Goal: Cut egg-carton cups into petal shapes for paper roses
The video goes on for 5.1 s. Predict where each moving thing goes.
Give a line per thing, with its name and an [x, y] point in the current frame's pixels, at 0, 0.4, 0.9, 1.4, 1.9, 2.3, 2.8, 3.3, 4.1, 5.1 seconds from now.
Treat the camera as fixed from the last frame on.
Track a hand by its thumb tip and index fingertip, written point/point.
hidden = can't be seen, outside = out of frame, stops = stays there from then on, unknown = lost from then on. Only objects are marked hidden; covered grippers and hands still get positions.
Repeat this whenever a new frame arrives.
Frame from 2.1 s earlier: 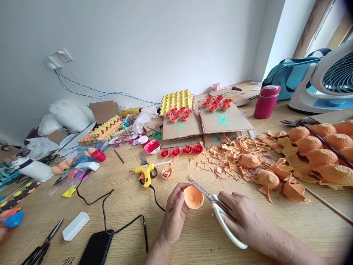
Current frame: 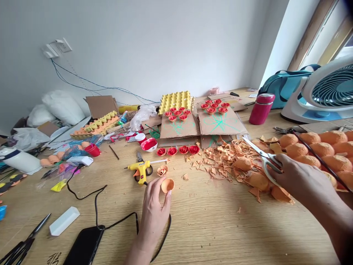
white-handled scissors: [265, 158] [252, 162] [226, 187] [229, 192] [231, 184] [229, 183] [219, 188] [213, 191] stops
jagged orange egg-carton cup: hidden [236, 171] [211, 193] [210, 194] [204, 185] [200, 184] [191, 186] [192, 182] [199, 187] [196, 186]
left hand: [168, 190]/[167, 177] [199, 206]/[203, 215] [224, 206]/[215, 185] [215, 199]/[215, 184] [200, 189]/[200, 179] [192, 181]/[198, 179] [184, 180]/[194, 178] [184, 178]/[189, 176] [193, 186]/[193, 177] [187, 182]/[191, 179]
right hand: [269, 165]/[276, 169] [241, 173]/[246, 169] [219, 200]/[222, 192] [218, 205]/[218, 192] [222, 192]/[220, 190] [220, 191]/[219, 189] [217, 197]/[219, 201] [215, 201]/[214, 197] [214, 203]/[220, 203] [215, 201]/[224, 208]

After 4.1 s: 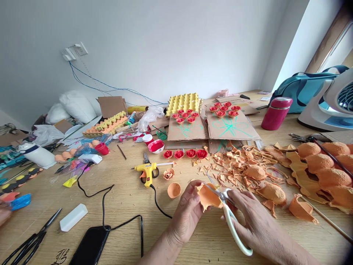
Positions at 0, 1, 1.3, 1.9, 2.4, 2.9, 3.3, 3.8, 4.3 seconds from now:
left hand: [201, 195]/[201, 184] [195, 189]/[198, 186] [200, 193]/[201, 190] [197, 192]/[198, 185] [205, 200]/[202, 183] [211, 206]/[206, 189] [208, 199]/[206, 182] [208, 199]/[204, 185] [212, 204]/[205, 188]
right hand: [223, 213]/[229, 214] [224, 211]/[234, 220] [222, 209]/[229, 212] [223, 210]/[233, 220] [223, 207]/[233, 217] [223, 208]/[231, 214] [222, 206]/[233, 217] [222, 208]/[233, 219] [223, 206]/[231, 216]

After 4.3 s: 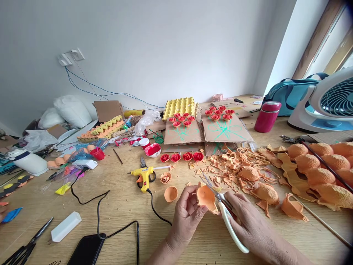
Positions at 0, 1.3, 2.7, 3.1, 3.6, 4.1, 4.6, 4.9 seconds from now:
left hand: [207, 206]/[201, 190] [197, 199]/[200, 190] [194, 196]/[198, 193] [195, 197]/[200, 196] [183, 191]/[195, 187] [206, 204]/[200, 190] [207, 209]/[203, 192] [206, 205]/[203, 189]
right hand: [219, 208]/[227, 217] [219, 212]/[226, 215] [219, 214]/[229, 218] [220, 216]/[229, 220] [221, 212]/[231, 222] [221, 208]/[231, 218] stops

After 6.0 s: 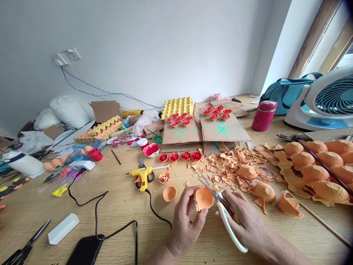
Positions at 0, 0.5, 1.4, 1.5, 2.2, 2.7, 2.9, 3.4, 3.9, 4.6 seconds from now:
jagged orange egg-carton cup: [204, 198] [199, 194] [195, 191] [194, 190] [201, 198] [199, 196] [199, 196] [198, 197] [197, 196] [201, 200]
left hand: [204, 208]/[200, 190] [197, 200]/[196, 184] [189, 196]/[191, 186] [187, 194]/[191, 186] [197, 200]/[199, 192] [193, 197]/[198, 189] [191, 197]/[197, 188] [190, 198]/[195, 186] [185, 197]/[190, 186] [193, 197]/[200, 192]

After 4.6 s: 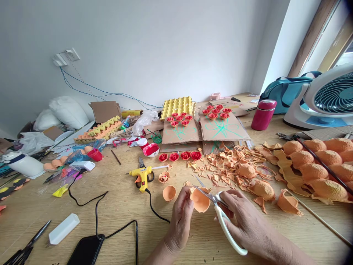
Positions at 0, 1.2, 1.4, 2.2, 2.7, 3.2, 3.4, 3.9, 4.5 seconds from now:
jagged orange egg-carton cup: [200, 199] [202, 202] [201, 201] [201, 197] [202, 198] [201, 195] [200, 195] [199, 193] [198, 191]
left hand: [192, 197]/[199, 191] [195, 200]/[199, 194] [192, 197]/[197, 194] [206, 208]/[198, 188] [205, 210]/[198, 189] [203, 205]/[198, 185] [201, 202]/[197, 183] [198, 200]/[195, 182] [196, 196]/[196, 182]

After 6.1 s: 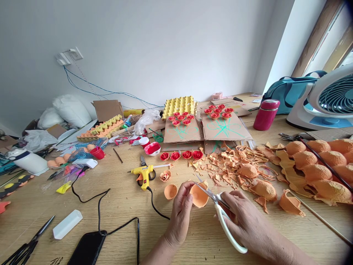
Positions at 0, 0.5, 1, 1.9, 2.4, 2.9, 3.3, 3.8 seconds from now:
jagged orange egg-carton cup: [199, 195] [199, 192] [202, 194] [200, 193] [202, 196] [202, 197] [200, 196] [205, 199]
left hand: [190, 193]/[195, 185] [199, 199]/[195, 185] [203, 203]/[200, 188] [200, 197]/[199, 186] [203, 202]/[202, 189] [203, 203]/[202, 189] [198, 197]/[199, 188] [204, 203]/[205, 192]
right hand: [217, 210]/[227, 219] [218, 209]/[228, 218] [218, 211]/[226, 212] [221, 205]/[229, 213] [218, 206]/[223, 207] [221, 207]/[228, 214] [221, 205]/[229, 214] [220, 205]/[225, 210]

